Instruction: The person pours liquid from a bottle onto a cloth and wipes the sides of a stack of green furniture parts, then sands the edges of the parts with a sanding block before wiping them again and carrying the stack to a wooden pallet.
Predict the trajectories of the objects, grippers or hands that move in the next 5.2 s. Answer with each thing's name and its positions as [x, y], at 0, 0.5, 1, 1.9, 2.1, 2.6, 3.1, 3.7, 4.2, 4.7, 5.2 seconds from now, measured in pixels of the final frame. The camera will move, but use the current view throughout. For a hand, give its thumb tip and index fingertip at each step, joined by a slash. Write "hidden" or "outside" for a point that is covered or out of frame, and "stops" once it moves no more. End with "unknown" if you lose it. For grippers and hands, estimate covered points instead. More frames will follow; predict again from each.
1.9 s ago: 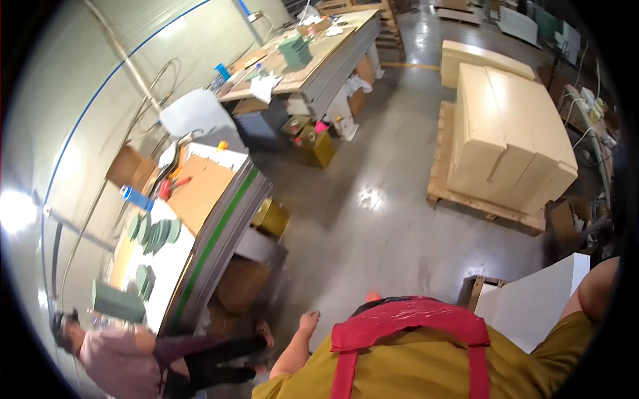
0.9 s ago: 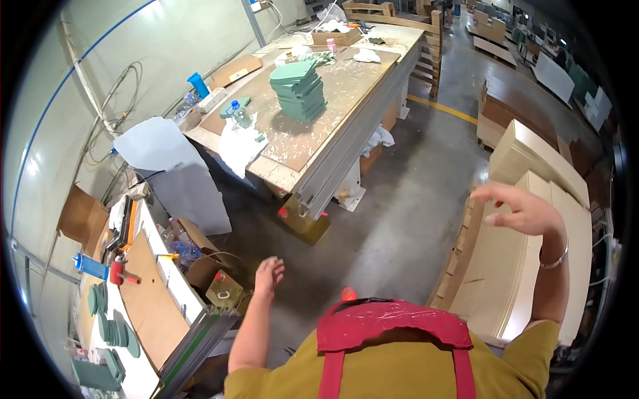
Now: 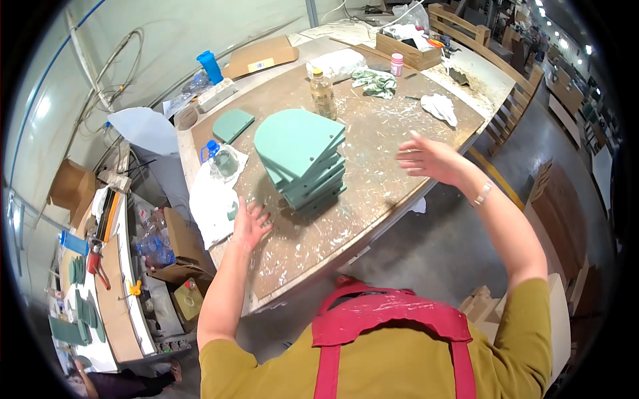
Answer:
stack of green arched panels: [303, 160] [307, 168] [311, 156] [312, 157] [317, 161] [318, 158] [322, 157] [336, 170] [313, 159] [312, 158] [309, 165]
left hand: [241, 196]/[256, 203] [268, 178]/[290, 182] [269, 165]/[286, 164] [263, 183]/[275, 179] [289, 187]/[289, 188] [273, 167]/[271, 164] [275, 153]/[276, 150] [268, 148]/[272, 147] [264, 150]/[270, 145] [261, 149]/[255, 146] [257, 159]/[268, 162]
right hand: [415, 137]/[401, 153] [316, 149]/[315, 164] [311, 137]/[303, 148] [329, 120]/[323, 126] [329, 122]/[323, 128] [341, 124]/[333, 136] [341, 124]/[331, 137] [341, 129]/[334, 138] [326, 125]/[318, 131] stops

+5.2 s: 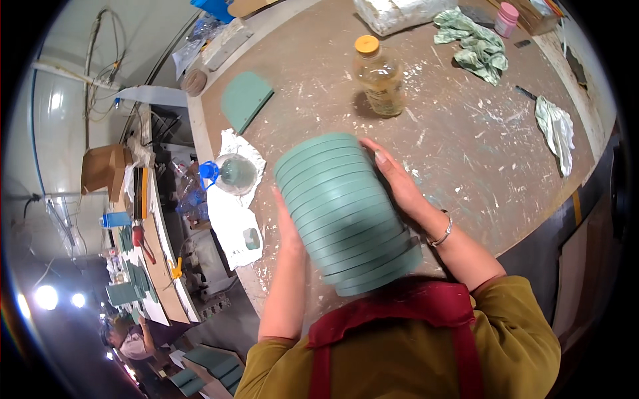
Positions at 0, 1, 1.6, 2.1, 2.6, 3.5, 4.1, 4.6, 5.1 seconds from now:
stack of green arched panels: [341, 212] [337, 215] [341, 211] [349, 218] [351, 221] [352, 228] stops
white wiping cloth: [555, 132] [555, 132] [555, 132] [555, 132] [555, 132] [411, 139] [414, 146] stops
orange-capped bottle of yellow liquid: [378, 78] [378, 78] [378, 78] [378, 78] [378, 78] [378, 78] [378, 68] [457, 137] [455, 143]
left hand: [269, 187]/[290, 173] [283, 224]/[302, 207] [279, 190]/[255, 162] [311, 196]/[276, 157] [302, 187]/[276, 152] [315, 192]/[285, 157] [314, 195]/[284, 158] [318, 195]/[288, 159] [319, 195]/[290, 160]
right hand: [378, 156]/[363, 143] [368, 154]/[352, 143] [366, 166]/[356, 147] [367, 186]/[361, 147] [377, 196]/[376, 143] [432, 158]/[427, 121] [369, 91]/[383, 57] [482, 159]/[472, 118] [490, 141]/[476, 125]

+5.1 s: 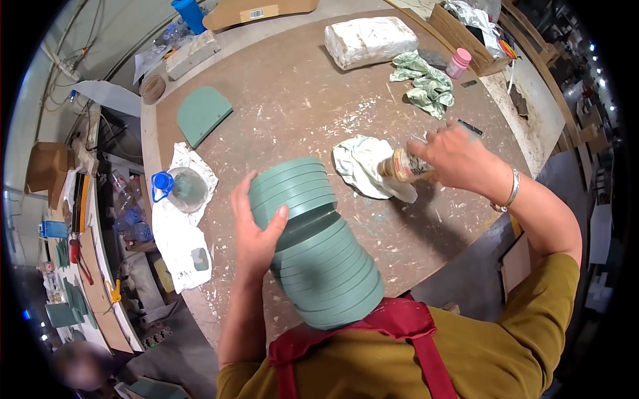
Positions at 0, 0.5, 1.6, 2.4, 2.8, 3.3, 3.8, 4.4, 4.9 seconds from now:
white wiping cloth: [367, 169] [367, 169] [367, 169] [368, 165] [305, 179] [312, 168] [351, 174] [361, 152] [339, 169]
orange-capped bottle of yellow liquid: [409, 165] [421, 149] [439, 103] [400, 69] stops
left hand: [282, 210]/[254, 174] [281, 209]/[254, 174] [278, 213]/[247, 178] [279, 211]/[248, 175] [282, 208]/[254, 174] [281, 206]/[255, 173] [273, 205]/[246, 172] [255, 206]/[247, 181] [249, 202]/[248, 182]
right hand: [437, 165]/[426, 151] [444, 157]/[433, 136] [438, 117]/[438, 94] [392, 176]/[399, 159] [329, 211]/[319, 204] [341, 205]/[327, 197] [361, 197]/[348, 190] [361, 182]/[342, 164] [357, 185]/[333, 171]

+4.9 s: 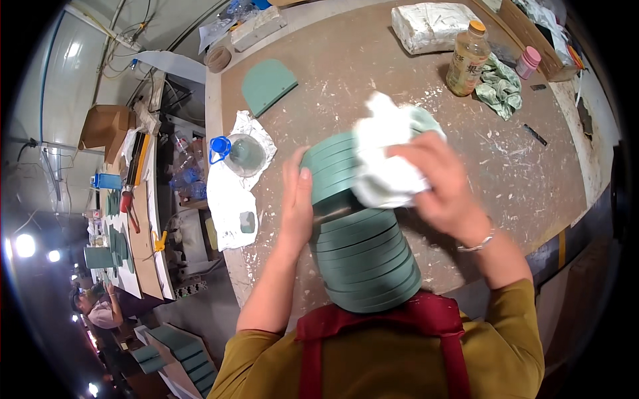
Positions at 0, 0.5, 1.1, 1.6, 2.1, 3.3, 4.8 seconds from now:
stack of green arched panels: [357, 224] [365, 237] [364, 225] [359, 235] [354, 245] [356, 241] [353, 237]
white wiping cloth: [391, 152] [338, 174] [410, 178] [423, 175] [319, 209] [301, 175] [392, 152]
left hand: [304, 172]/[306, 152] [318, 176]/[318, 150] [308, 172]/[309, 152] [324, 187]/[325, 161] [329, 196]/[331, 170] [324, 196]/[325, 166] [293, 185]/[299, 172]
right hand: [413, 173]/[390, 153] [364, 189]/[335, 179] [426, 204]/[408, 188] [466, 163]/[461, 143] [391, 239]/[361, 232] [356, 157]/[326, 143] [375, 202]/[372, 165]

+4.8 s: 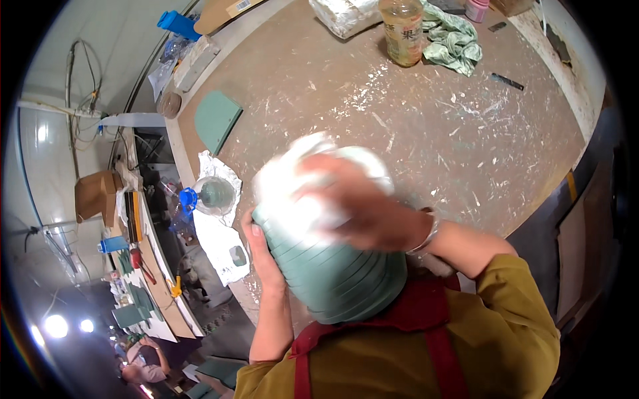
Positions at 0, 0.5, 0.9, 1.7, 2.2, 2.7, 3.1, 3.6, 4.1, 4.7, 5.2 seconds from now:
stack of green arched panels: [327, 254] [317, 240] [319, 237] [318, 231] [330, 230] [328, 253] [343, 236] [338, 231] [359, 249] [432, 245] [349, 300]
white wiping cloth: [310, 185] [342, 145] [344, 166] [353, 192] [339, 127] [360, 220] [341, 52] [405, 99] stops
left hand: [253, 225]/[259, 207] [238, 224]/[248, 204] [240, 221]/[245, 199] [242, 210]/[246, 193] [254, 212]/[275, 192] [264, 195]/[295, 194] [266, 192]/[293, 186] [254, 219]/[276, 192] [278, 241]/[289, 211] [359, 224]/[364, 195] [349, 365]/[357, 344]
right hand: [318, 231]/[301, 199] [350, 135]/[333, 128] [350, 183]/[337, 167] [371, 207]/[351, 191] [333, 149]/[322, 135] [340, 268]/[304, 269] [345, 96]/[325, 80] [333, 138]/[328, 146] [379, 160]/[355, 171] [474, 173]/[455, 160] [352, 229]/[352, 206]

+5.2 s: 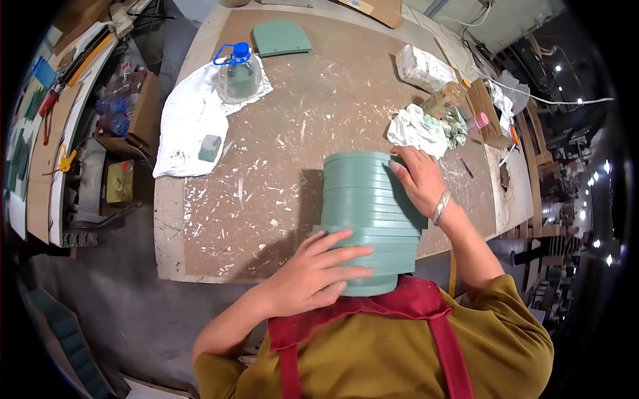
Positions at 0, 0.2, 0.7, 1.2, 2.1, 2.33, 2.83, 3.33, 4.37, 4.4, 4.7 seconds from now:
stack of green arched panels: [369, 221] [368, 221] [355, 210] [351, 207] [349, 209] [326, 215] [340, 216] [368, 208] stops
small green sanding block: [210, 148] [210, 148] [210, 148] [210, 148] [210, 148] [210, 148] [210, 148] [210, 148] [340, 116] [340, 116] [365, 116]
left hand: [351, 302]/[363, 274] [340, 298]/[354, 271] [311, 278]/[267, 217] [315, 275]/[299, 227] [293, 186]/[279, 164] [278, 226]/[273, 215] [325, 164]/[298, 149] [180, 139]/[172, 140] [367, 105]/[357, 102] stops
right hand: [392, 166]/[393, 155] [398, 170]/[396, 154] [415, 167]/[403, 156] [409, 161]/[399, 152] [427, 157]/[385, 143] [409, 169]/[382, 145] [401, 172]/[387, 145] [411, 134]/[382, 143] [386, 127]/[365, 114] [386, 127]/[363, 114] [396, 121]/[379, 109]

